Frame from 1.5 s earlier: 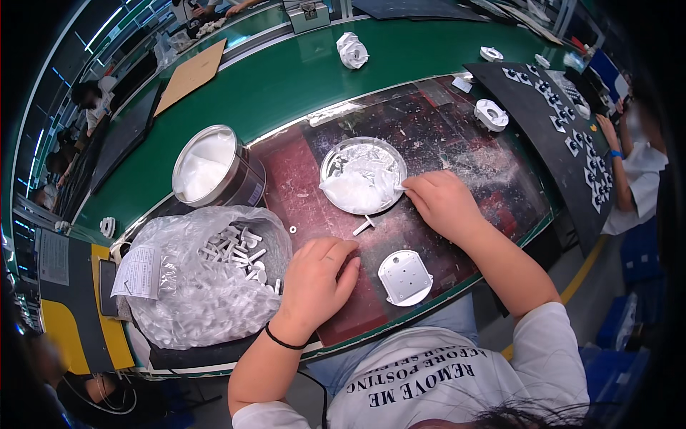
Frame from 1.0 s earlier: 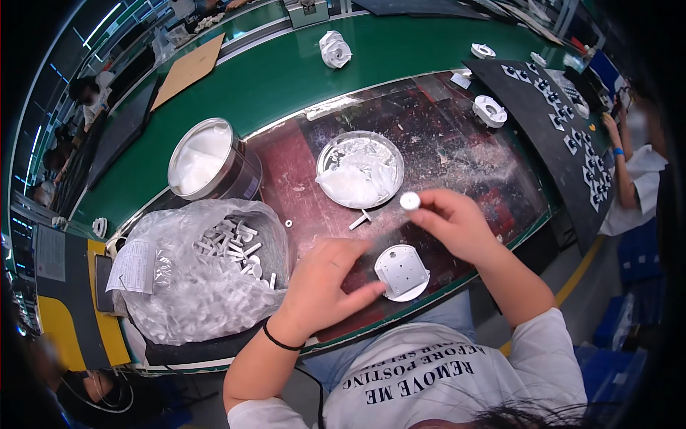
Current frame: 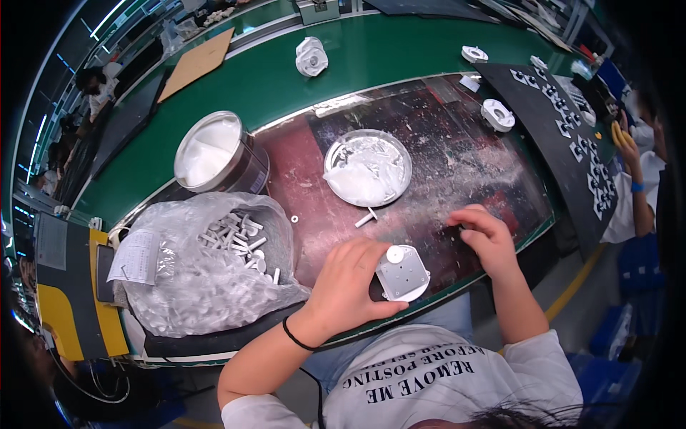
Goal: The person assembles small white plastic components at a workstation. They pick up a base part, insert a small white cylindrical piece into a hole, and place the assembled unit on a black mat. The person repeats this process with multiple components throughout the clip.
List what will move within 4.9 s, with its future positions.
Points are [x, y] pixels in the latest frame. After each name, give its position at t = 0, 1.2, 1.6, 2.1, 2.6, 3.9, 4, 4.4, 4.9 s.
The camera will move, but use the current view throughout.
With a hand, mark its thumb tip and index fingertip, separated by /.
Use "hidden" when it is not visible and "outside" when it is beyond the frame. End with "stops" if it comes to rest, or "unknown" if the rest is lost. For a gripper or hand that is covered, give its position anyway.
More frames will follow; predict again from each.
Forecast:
white plastic housing with metal plate: [402, 275] [271, 69] [314, 19] hidden hidden hidden hidden hidden hidden
white plastic pin with round head: [396, 255] [269, 67] hidden hidden hidden hidden hidden hidden hidden
white plastic housing: [475, 54] [475, 54] [475, 54] [475, 54] [445, 58] [402, 265] stops
square metal plate: hidden [579, 176] [579, 176] [579, 176] [579, 176] [579, 176] [579, 176] [563, 177] [561, 175]
left hand: [399, 301]/[390, 243] [278, 73]/[258, 61] [321, 33]/[301, 15] [484, 98]/[468, 90] [425, 67]/[428, 56] [384, 290]/[370, 238] [384, 290]/[371, 238] [385, 291]/[375, 238] [384, 292]/[378, 241]
right hand: [463, 238]/[451, 220] [474, 248]/[472, 240] [472, 245]/[470, 239] [476, 244]/[470, 237] [477, 236]/[471, 233] [565, 193]/[577, 183] [559, 191]/[572, 180] [551, 198]/[560, 186] [551, 192]/[560, 185]

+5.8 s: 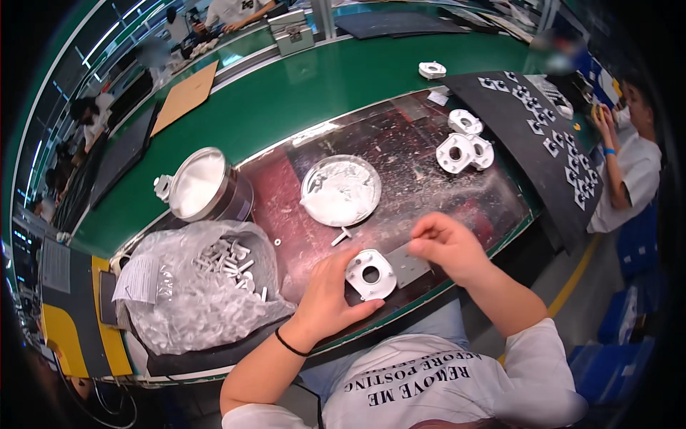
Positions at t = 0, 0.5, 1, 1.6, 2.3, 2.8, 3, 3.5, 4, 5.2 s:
white plastic housing: [432, 71] [432, 71] [432, 71] [432, 71] [432, 71] [432, 71] [432, 71] [432, 71] [432, 71] [424, 133]
square metal plate: [406, 264] [377, 280] [379, 282] [380, 281] [380, 278] stops
left hand: [378, 304]/[360, 247] [381, 312]/[365, 248] [381, 311]/[368, 248] [379, 310]/[367, 247] [250, 270]/[242, 256] [256, 268]/[250, 251] [255, 269]/[249, 252] [242, 255]/[241, 240] [245, 255]/[241, 237] [243, 253]/[244, 246]
right hand: [414, 245]/[412, 234] [378, 266]/[387, 255] [382, 270]/[393, 263] [381, 268]/[394, 263] [439, 241]/[441, 228] [378, 326]/[371, 283] [377, 325]/[370, 282] [383, 318]/[373, 274] [359, 148]/[355, 123] [423, 150]/[425, 122]

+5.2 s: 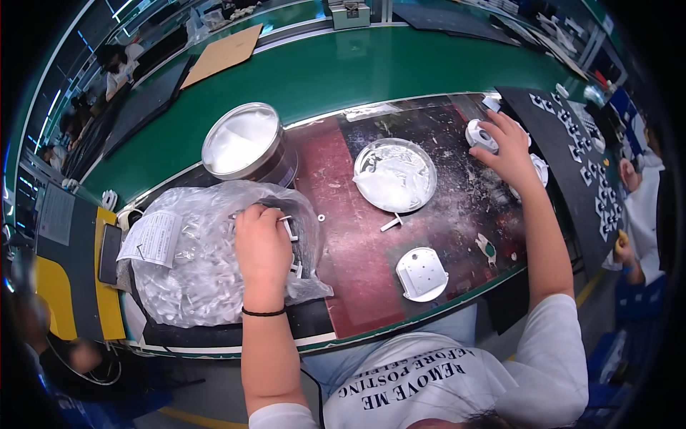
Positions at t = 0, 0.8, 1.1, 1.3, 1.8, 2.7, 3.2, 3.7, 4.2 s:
white plastic pin with round head: hidden [374, 238] [431, 169] [432, 170] [429, 180] [432, 185] [433, 176] stops
left hand: [276, 222]/[279, 215] [363, 243]/[364, 234] [370, 247]/[373, 237] [362, 248]/[367, 238] stops
right hand: [476, 152]/[482, 125] [388, 255]/[381, 237] [435, 182]/[433, 172] [440, 175]/[438, 166] [440, 184]/[438, 178] [445, 188]/[443, 184] [440, 179]/[437, 175] [447, 176]/[447, 169] [445, 178]/[447, 173]

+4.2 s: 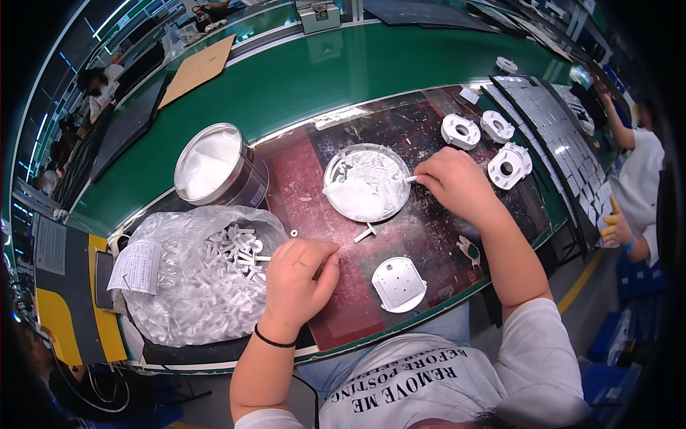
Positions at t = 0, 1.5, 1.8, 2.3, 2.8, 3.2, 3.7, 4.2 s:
white plastic pin with round head: [412, 179] [406, 234] [398, 260] [396, 262] [398, 262] [396, 262] [397, 262] [390, 246]
right hand: [421, 180]/[423, 174] [410, 247]/[400, 241] [405, 266]/[393, 261] [402, 266]/[389, 260] [404, 266]/[390, 260] [402, 265]/[389, 259] [401, 266]/[388, 260] [394, 261]/[381, 257]

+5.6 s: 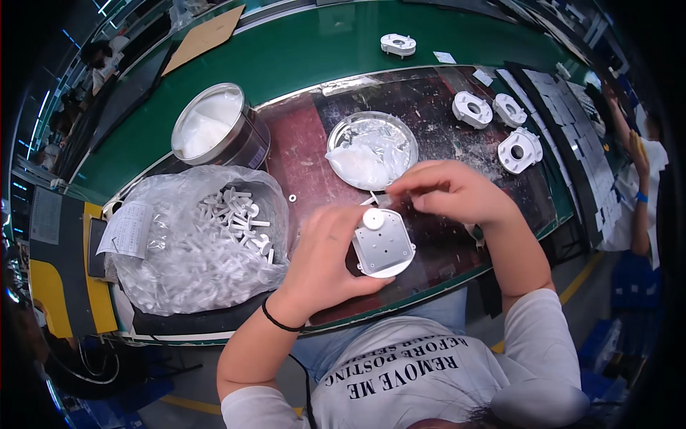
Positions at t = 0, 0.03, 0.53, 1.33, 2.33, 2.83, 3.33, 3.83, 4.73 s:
white plastic housing: [383, 246] [380, 243] [363, 224] [382, 28] [298, 10] stops
white plastic housing: [398, 45] [398, 45] [398, 45] [398, 45] [398, 45] [398, 45] [398, 45] [229, 74] [381, 272]
square metal plate: [382, 242] [379, 239] [363, 228] [380, 19] [291, 2] stops
white plastic pin with round head: [373, 219] [370, 217] [352, 205] outside outside stops
square metal plate: [444, 57] [444, 57] [444, 57] hidden [360, 60] [350, 64] hidden hidden [418, 335]
left hand: [381, 278]/[373, 210] [379, 273]/[370, 207] [365, 247]/[344, 185] [383, 246]/[370, 184] unknown
right hand: [413, 206]/[390, 191] [413, 202]/[391, 187] [389, 210]/[368, 192] [408, 44]/[410, 48] [363, 67]/[384, 59] [361, 76]/[368, 59] [337, 69]/[337, 56] [281, 89]/[274, 78] [401, 281]/[387, 256]

